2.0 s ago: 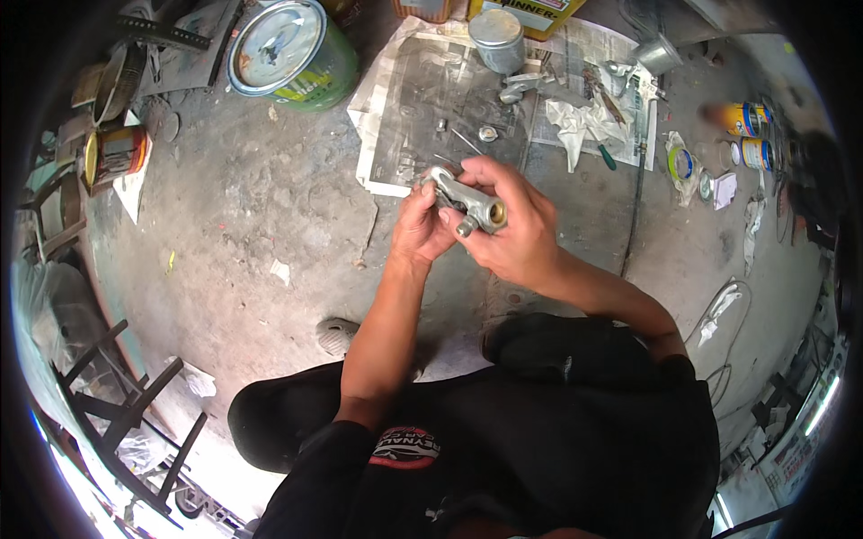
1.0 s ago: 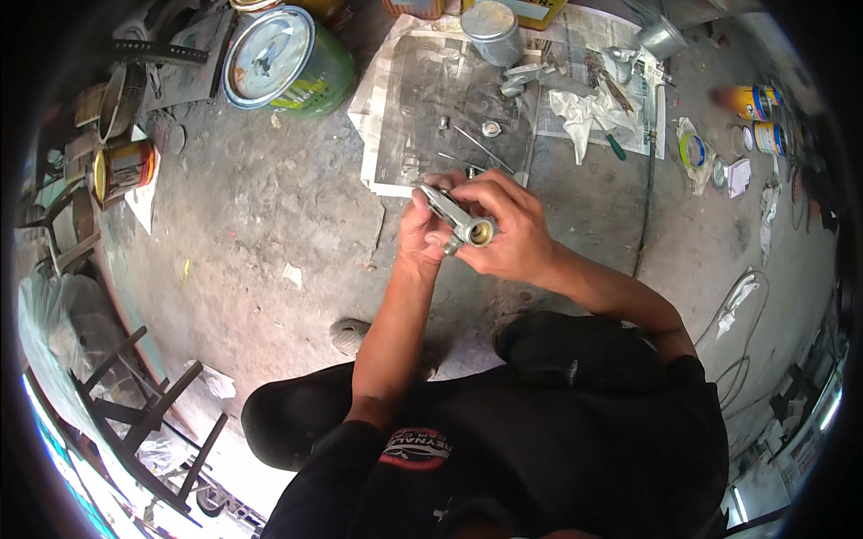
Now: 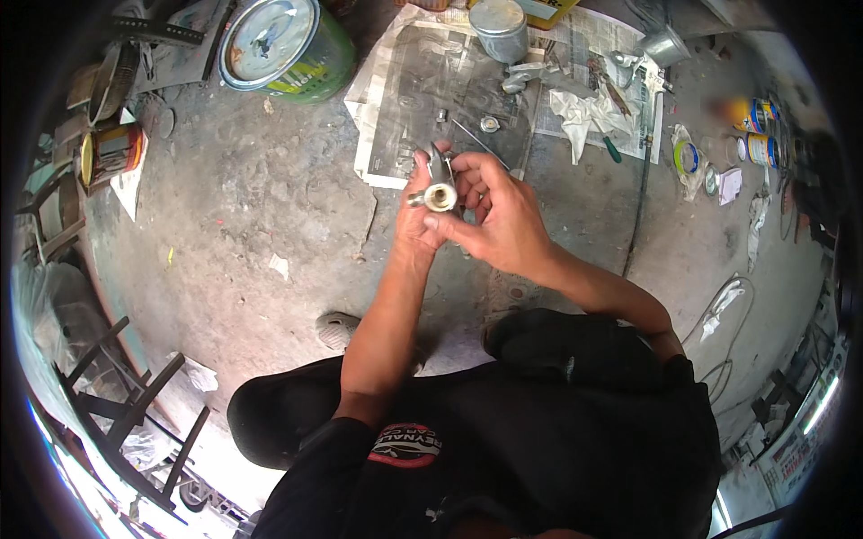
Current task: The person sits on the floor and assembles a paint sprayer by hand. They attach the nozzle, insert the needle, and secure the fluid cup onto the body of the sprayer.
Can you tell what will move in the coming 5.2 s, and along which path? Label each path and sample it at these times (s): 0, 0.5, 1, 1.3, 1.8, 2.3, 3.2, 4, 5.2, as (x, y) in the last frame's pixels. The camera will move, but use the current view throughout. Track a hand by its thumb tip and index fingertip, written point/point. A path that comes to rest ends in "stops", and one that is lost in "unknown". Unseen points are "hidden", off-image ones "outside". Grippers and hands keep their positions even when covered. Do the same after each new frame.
silver spray gun body: (440, 183) (472, 172) (473, 179) (479, 183) (469, 176) (477, 175) (483, 167) (489, 168) (517, 193)
left hand: (408, 154)/(444, 141) (454, 166)/(460, 146) (457, 165)/(465, 156) (459, 172)/(465, 161) (450, 167)/(454, 163) (462, 164)/(462, 160) (474, 171)/(469, 146) (496, 177)/(489, 153) (520, 196)/(490, 163)
right hand: (436, 219)/(454, 170) (481, 190)/(481, 180) (480, 196)/(483, 179) (488, 199)/(484, 188) (482, 193)/(479, 190) (485, 204)/(482, 166) (493, 198)/(491, 159) (507, 177)/(504, 167) (546, 189)/(547, 141)

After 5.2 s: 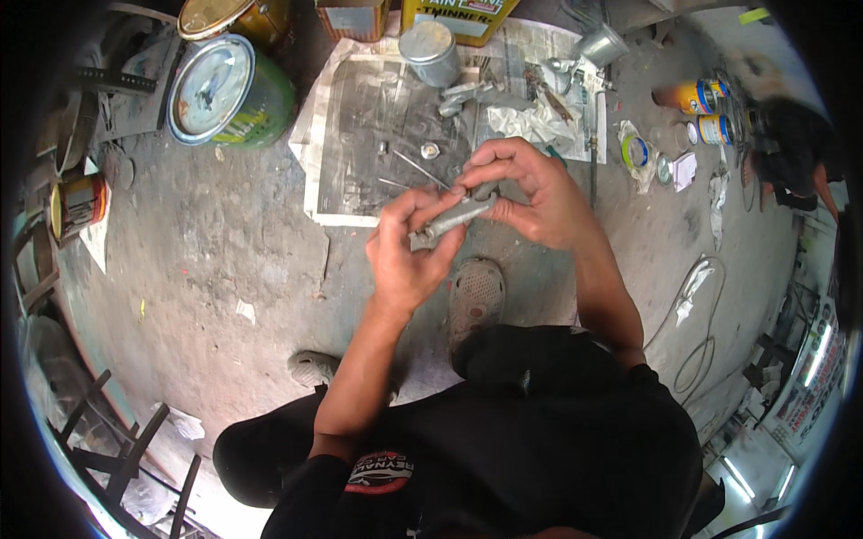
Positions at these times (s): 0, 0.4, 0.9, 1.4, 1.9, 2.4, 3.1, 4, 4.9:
silver spray gun body: (453, 220) (456, 205) (432, 204) (387, 236) (365, 259) (367, 253) (337, 223) (344, 231) (335, 222)
rusty flat wrench: (554, 101) (554, 101) (554, 101) (554, 101) (554, 101) (554, 101) (554, 101) (554, 101) (572, 106)
left hand: (459, 221)/(423, 195) (462, 219)/(417, 191) (446, 209)/(416, 172) (403, 243)/(387, 213) (365, 274)/(353, 233) (360, 267)/(357, 222) (335, 234)/(329, 204) (335, 252)/(343, 208) (327, 238)/(300, 205)
right hand: (482, 211)/(477, 165) (476, 207)/(466, 174) (456, 203)/(445, 177) (414, 225)/(395, 210) (387, 243)/(377, 223) (398, 238)/(376, 226) (524, 158)/(529, 159) (459, 157)/(460, 155) (582, 115)/(585, 111)

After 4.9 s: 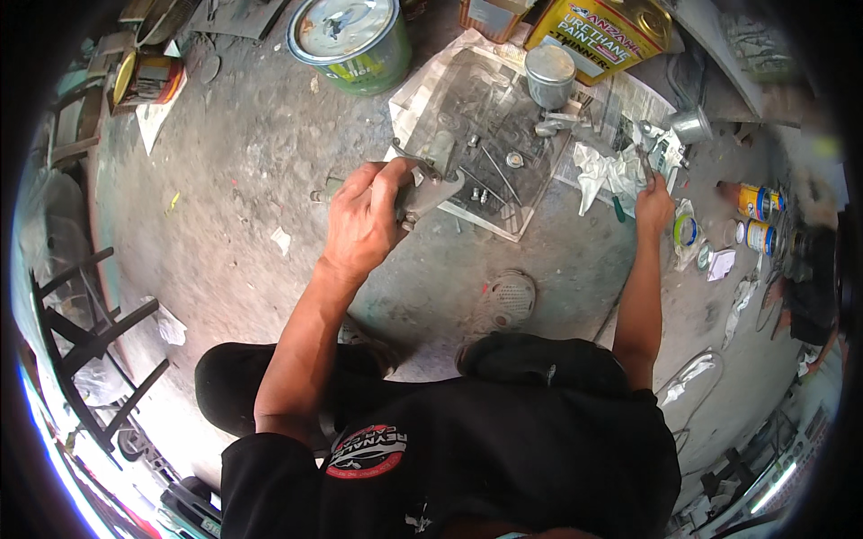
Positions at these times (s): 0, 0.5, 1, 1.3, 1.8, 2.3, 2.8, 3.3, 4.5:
silver spray gun body: (425, 189) (411, 176) (398, 174) (414, 186) (428, 203) (434, 213) (435, 215) (428, 207) (396, 205)
rusty flat wrench: (647, 170) (584, 173) (567, 170) (547, 156) (501, 181) (501, 200) (482, 205) (471, 199) (433, 263)
left hand: (407, 200)/(404, 159) (407, 187)/(388, 147) (411, 194)/(388, 163) (421, 203)/(402, 176) (440, 215)/(437, 190) (441, 221)/(435, 191) (444, 220)/(436, 195) (429, 213)/(422, 197) (369, 182)/(397, 180)
right hand: (653, 180)/(656, 178) (602, 177)/(594, 139) (540, 169)/(541, 150) (500, 178)/(512, 140) (473, 218)/(458, 173) (472, 221)/(455, 188) (463, 219)/(450, 187) (455, 210)/(448, 182) (405, 269)/(402, 217)

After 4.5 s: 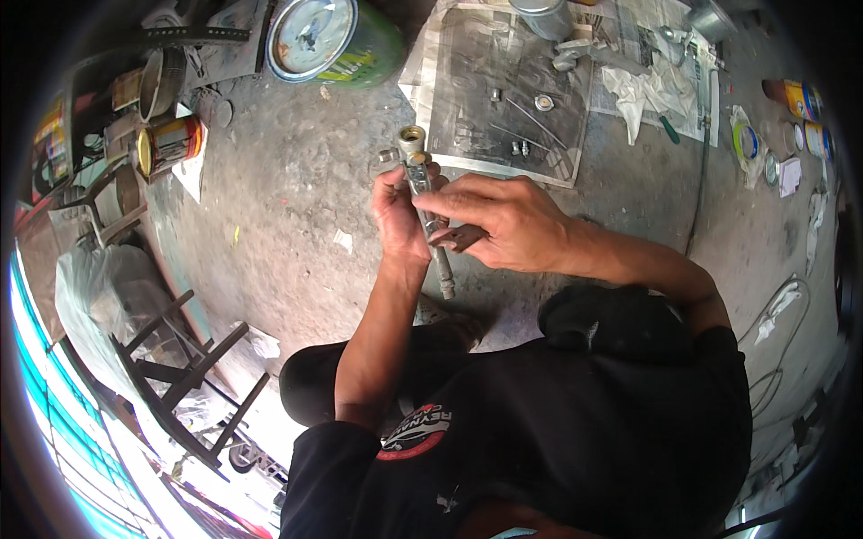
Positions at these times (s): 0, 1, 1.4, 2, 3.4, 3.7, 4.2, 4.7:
silver spray gun body: (421, 185) (432, 182) (436, 184) (431, 188) (453, 180) (453, 174) (444, 173) (428, 167)
rusty flat wrench: (458, 236) (454, 245) (464, 239) (472, 266) (514, 152) (515, 151) (519, 158) (474, 204)
left hand: (393, 169)/(420, 159) (396, 168)/(432, 159) (405, 172)/(440, 166) (400, 164)/(432, 159) (420, 172)/(448, 182) (421, 170)/(445, 177) (417, 160)/(440, 164) (395, 161)/(425, 173)
right hand: (444, 246)/(421, 197) (448, 252)/(424, 208) (459, 238)/(436, 205) (457, 248)/(452, 230) (489, 169)/(487, 170) (493, 172)/(489, 172) (499, 184)/(495, 182) (476, 226)/(467, 163)

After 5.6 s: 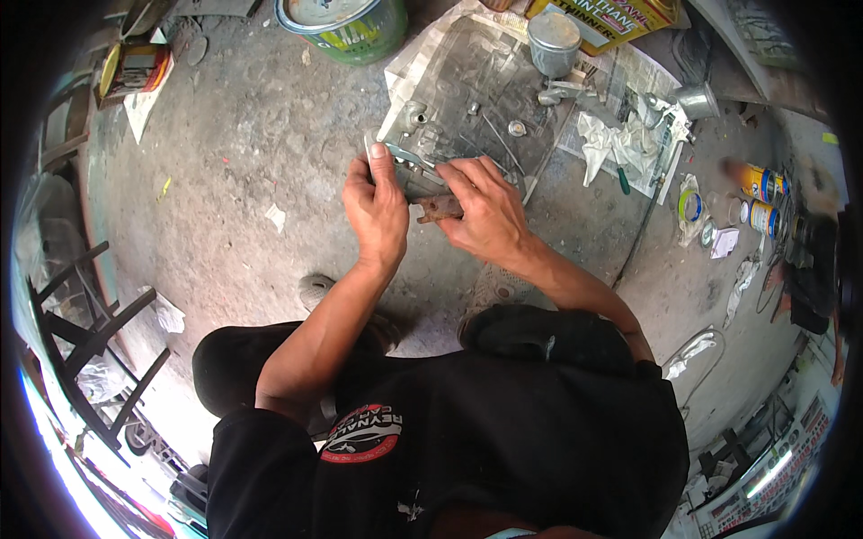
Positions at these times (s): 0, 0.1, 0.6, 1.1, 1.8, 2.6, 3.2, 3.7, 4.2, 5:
silver spray gun body: (405, 158) (408, 155) (423, 144) (389, 165) (397, 167) (408, 172) (426, 161) (429, 165) (438, 169) (443, 189)
rusty flat wrench: (441, 208) (441, 205) (446, 211) (494, 207) hidden hidden hidden hidden hidden hidden
left hand: (377, 143)/(394, 170) (378, 143)/(395, 165) (402, 144)/(417, 142) (376, 153)/(384, 153) (390, 159)/(399, 159) (413, 166)/(414, 164) (435, 160)/(424, 154) (440, 163)/(425, 156) (450, 173)/(445, 168) (452, 188)/(455, 189)
right hand: (443, 218)/(444, 161) (440, 212)/(449, 145) (432, 220)/(474, 139) (482, 217)/(500, 180) (428, 87)/(427, 86) (420, 145)/(423, 144) (448, 148)/(442, 142) (451, 157)/(453, 144) (459, 168)/(458, 158) (468, 188)/(456, 176)

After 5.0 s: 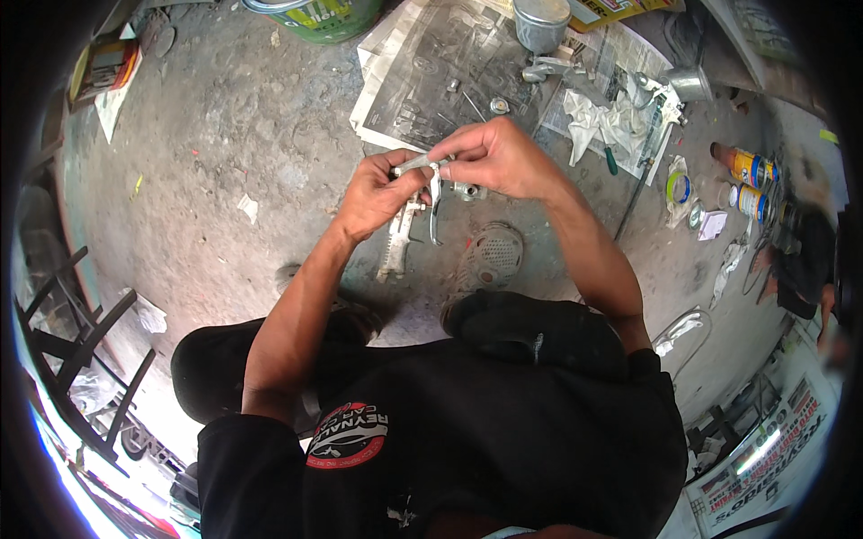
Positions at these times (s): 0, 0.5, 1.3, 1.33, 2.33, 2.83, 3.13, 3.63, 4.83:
silver spray gun body: (421, 172) (418, 191) (424, 191) (425, 190) (425, 206) (420, 212) (418, 200) (398, 176) (399, 167)
small green-handled screwdriver: (611, 160) (611, 160) (611, 160) (611, 160) (611, 160) (611, 160) (611, 160) hidden (418, 177)
left hand: (430, 171)/(434, 172) (429, 186)/(427, 195) (436, 193)/(436, 193) (435, 191)/(436, 190) (438, 208)/(436, 218) (436, 218)/(429, 227) (435, 208)/(432, 206) (408, 174)/(402, 168) (399, 161)/(398, 157)
right hand: (447, 171)/(434, 158) (457, 189)/(442, 181) (450, 186)/(442, 177) (450, 182)/(443, 173) (466, 205)/(460, 202) (459, 218)/(457, 213) (451, 198)/(450, 192) (584, 128)/(598, 121) (424, 180)/(424, 176)

